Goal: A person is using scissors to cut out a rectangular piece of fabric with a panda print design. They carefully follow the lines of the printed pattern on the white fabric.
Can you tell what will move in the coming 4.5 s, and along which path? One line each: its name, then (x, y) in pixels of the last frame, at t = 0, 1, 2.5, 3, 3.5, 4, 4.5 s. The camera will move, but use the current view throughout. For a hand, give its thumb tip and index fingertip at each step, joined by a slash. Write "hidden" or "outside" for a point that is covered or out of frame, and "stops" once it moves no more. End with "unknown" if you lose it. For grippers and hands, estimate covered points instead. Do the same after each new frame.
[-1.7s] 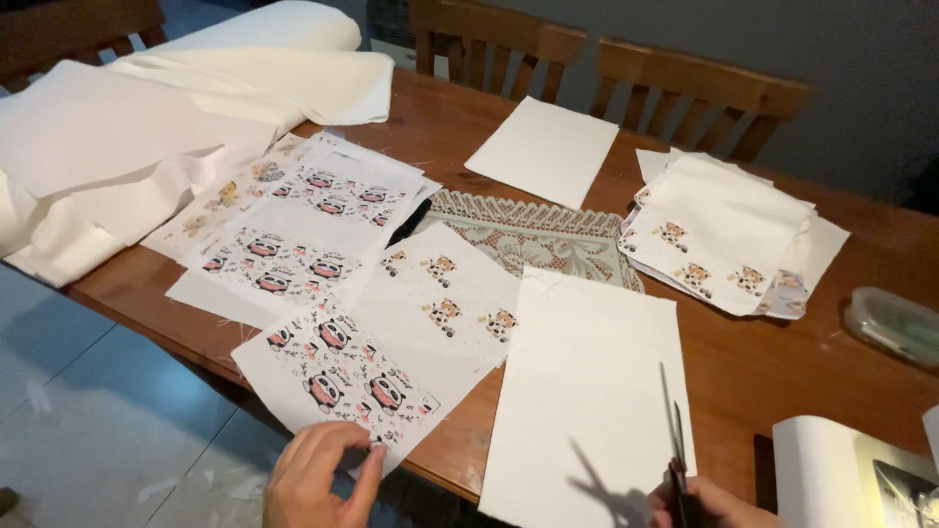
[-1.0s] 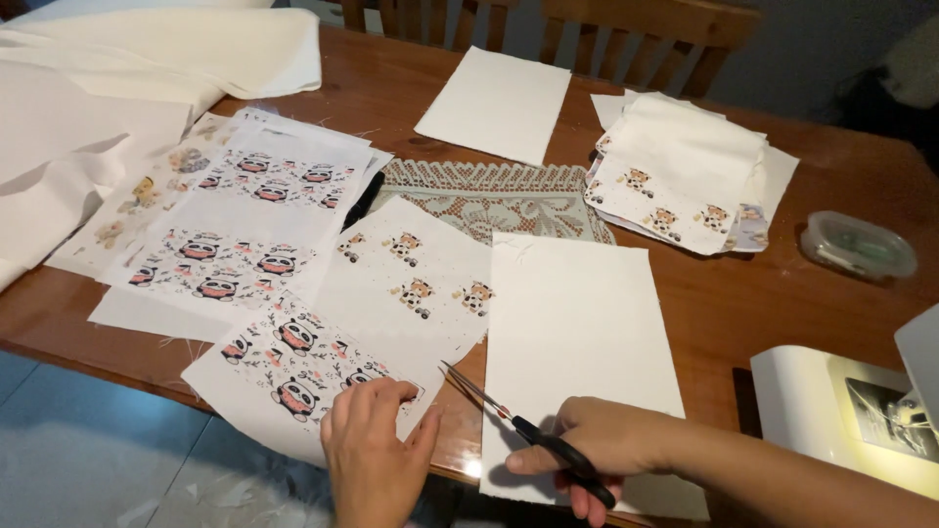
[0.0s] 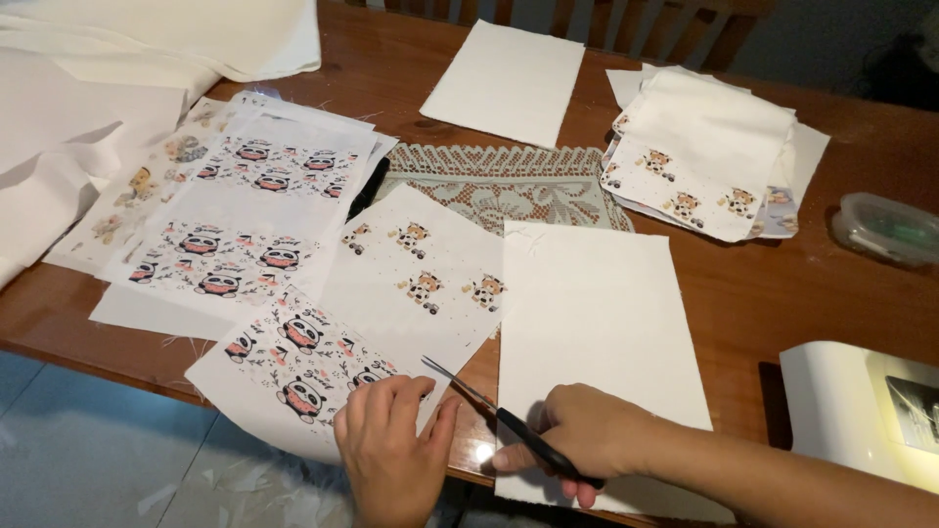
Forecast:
black and red scissors: (508, 419) (487, 408) (453, 392) (443, 386) (441, 383) (440, 382) (424, 384)
panda print fabric piece: (305, 370) (304, 376) (309, 391) (314, 395) (318, 396) (321, 396) (327, 412)
left hand: (453, 394)/(431, 387) (448, 384)/(450, 391) (421, 423)/(451, 430) (452, 413)/(443, 438) (509, 466)/(475, 416) (512, 472)/(473, 401) (525, 488)/(493, 423)
right hand: (487, 464)/(535, 474) (476, 463)/(533, 470) (436, 440)/(486, 448) (424, 430)/(478, 442) (425, 428)/(481, 422) (422, 427)/(481, 424) (405, 432)/(453, 434)

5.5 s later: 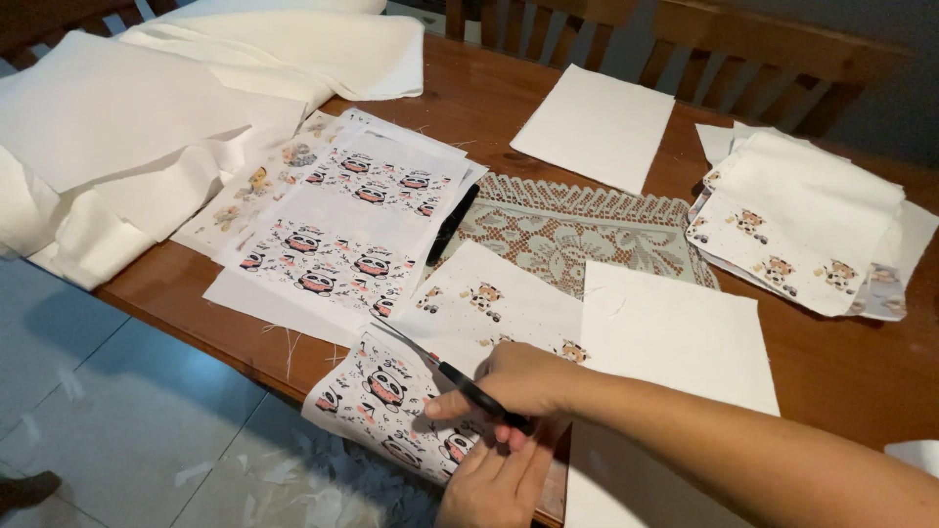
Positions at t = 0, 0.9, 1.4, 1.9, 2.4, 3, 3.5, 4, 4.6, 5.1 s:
black and red scissors: (449, 373) (439, 279) (392, 205) (677, 227) (739, 292) (818, 290) stops
panda print fabric piece: (403, 415) (409, 417) (414, 420) (416, 442) (419, 447) (457, 427) (460, 471) outside outside outside
cow print fabric piece: (496, 308) (514, 306) (438, 296) (320, 234) stops
left hand: (533, 455)/(545, 446) (532, 461)/(549, 435) (547, 484)/(547, 423) (595, 501)/(563, 410) (603, 484)/(571, 397) (446, 386)/(439, 367) (381, 407)/(384, 379) (614, 110)/(646, 149) (590, 465)/(560, 376) (583, 504)/(589, 484)
right hand: (423, 414)/(486, 431) (438, 324)/(477, 327) (432, 232)/(432, 231) (680, 250)/(675, 245) (755, 306)/(744, 289) (602, 434)/(610, 366) outside/(585, 434) outside outside/(794, 486) outside

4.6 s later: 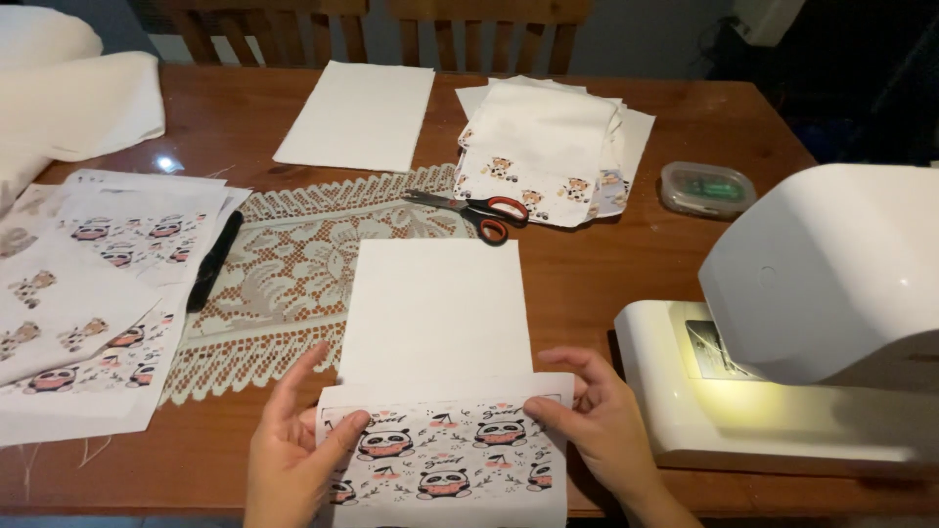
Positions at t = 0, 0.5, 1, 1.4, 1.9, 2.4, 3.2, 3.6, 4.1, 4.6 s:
panda print fabric piece: (442, 455) (447, 460) (449, 448) (454, 454) (477, 459) (472, 458) (453, 441) (446, 435) (449, 440) (452, 440)
left hand: (366, 419)/(331, 353) (352, 456)/(352, 437) (335, 453)/(347, 417) (340, 458)/(350, 419) (363, 460)/(370, 429) (356, 455)/(370, 437) outside (369, 390)/(371, 401) (375, 382)/(374, 393) (367, 396)/(369, 395)
right hand: (528, 404)/(540, 364) (544, 437)/(545, 402) (560, 442)/(564, 414) (571, 452)/(569, 428) (598, 454)/(590, 424) (601, 442)/(590, 431) outside (529, 392)/(528, 398) (532, 378)/(530, 383) (536, 381)/(534, 377)

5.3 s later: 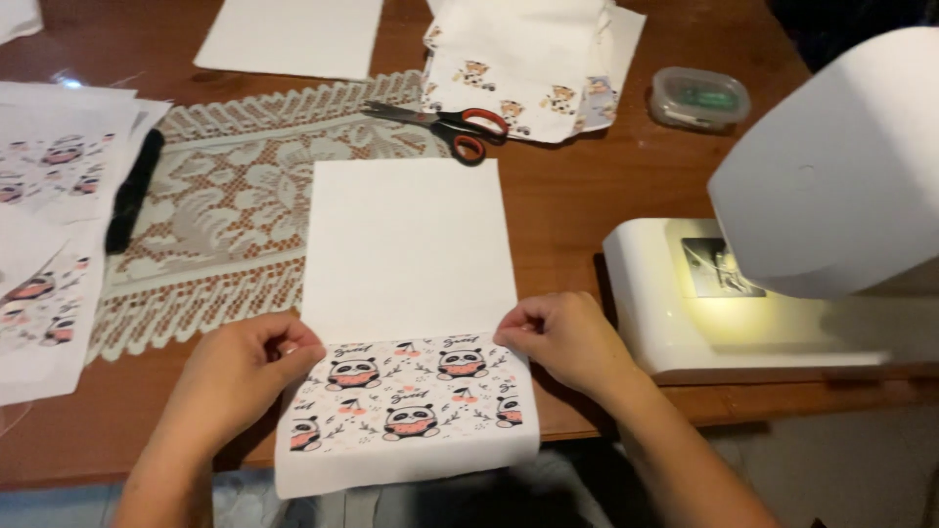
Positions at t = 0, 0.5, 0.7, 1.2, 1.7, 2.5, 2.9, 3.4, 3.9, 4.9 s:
panda print fabric piece: (409, 411) (410, 406) (416, 408) (418, 407) (419, 409) (419, 411) (417, 411) (416, 412) (421, 414) (394, 425)
left hand: (314, 356)/(311, 372) (320, 349)/(317, 367) (322, 352)/(320, 366) (326, 361)/(324, 361) (321, 361)/(321, 365) (321, 362)/(320, 365) (319, 358)/(317, 365) (316, 364)/(314, 366) (323, 390)/(334, 360) (445, 449)/(358, 366)
right hand: (497, 338)/(502, 340) (499, 336)/(503, 342) (503, 337)/(508, 345) (510, 341)/(509, 339) (512, 339)/(507, 338) (511, 339)/(509, 341) (509, 341)/(509, 344) (510, 343)/(512, 344) (509, 342)/(514, 346) (291, 166)/(289, 177)

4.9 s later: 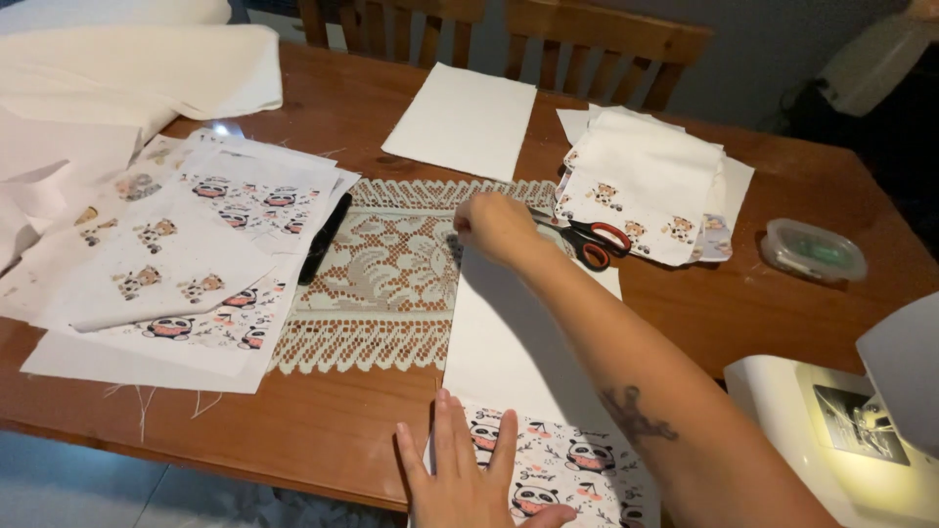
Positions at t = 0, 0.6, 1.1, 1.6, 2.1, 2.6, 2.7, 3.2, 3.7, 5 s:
panda print fabric piece: (536, 474) (538, 483) (554, 490) (569, 477) (568, 472) (570, 467) (568, 464) (560, 460) (561, 465) (568, 462)
left hand: (575, 512)/(516, 409) (573, 513)/(514, 413) (589, 510)/(523, 436) (549, 462)/(499, 400) (549, 460)/(499, 403) (546, 446)/(500, 398) (532, 447)/(501, 400) (535, 466)/(499, 402) (535, 467)/(506, 414) (535, 448)/(504, 406)
right hand: (469, 230)/(464, 238) (443, 270)/(439, 270) (503, 391)/(501, 392) (531, 403)/(534, 416) (540, 415)/(543, 425) (538, 423)/(539, 428) (535, 419)/(536, 425) (523, 409)/(530, 420) (523, 410)/(526, 421) (650, 415)/(656, 422)

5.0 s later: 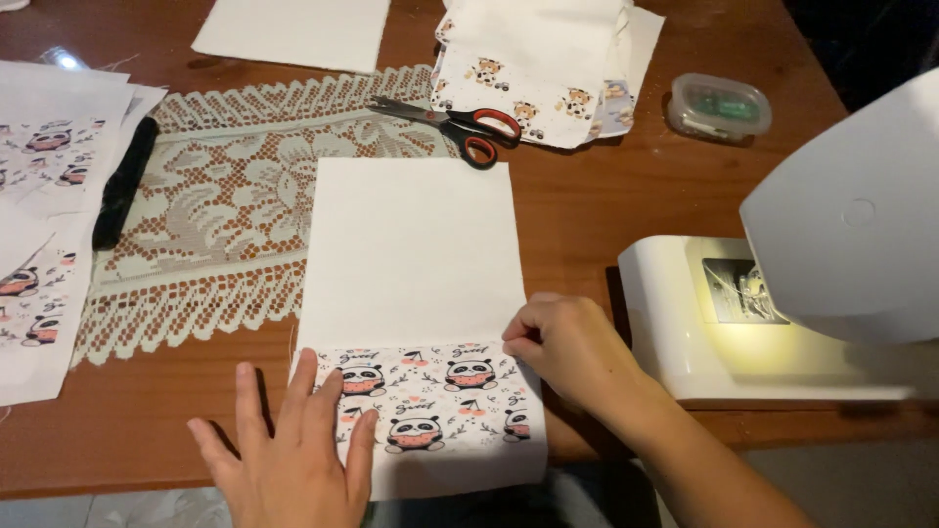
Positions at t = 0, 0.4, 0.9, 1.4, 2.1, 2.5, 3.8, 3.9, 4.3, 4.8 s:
panda print fabric piece: (415, 417) (393, 420) (402, 419) (388, 409) (400, 437) (412, 435) stops
left hand: (372, 413)/(338, 373) (519, 431)/(487, 352) (532, 457)/(486, 360) (467, 409)/(472, 373) (539, 477)/(490, 379) (508, 475)/(490, 378) (511, 478)/(490, 373) (506, 477)/(490, 378) (506, 473)/(488, 373) (508, 466)/(489, 378)
right hand: (508, 345)/(514, 351) (502, 340)/(505, 349) (355, 166)/(346, 173) (290, 163)/(300, 146) (502, 348)/(495, 342) (525, 375)/(524, 374) (521, 393)/(525, 394) (527, 377)/(531, 395) (510, 377)/(519, 387) (512, 376)/(517, 377)

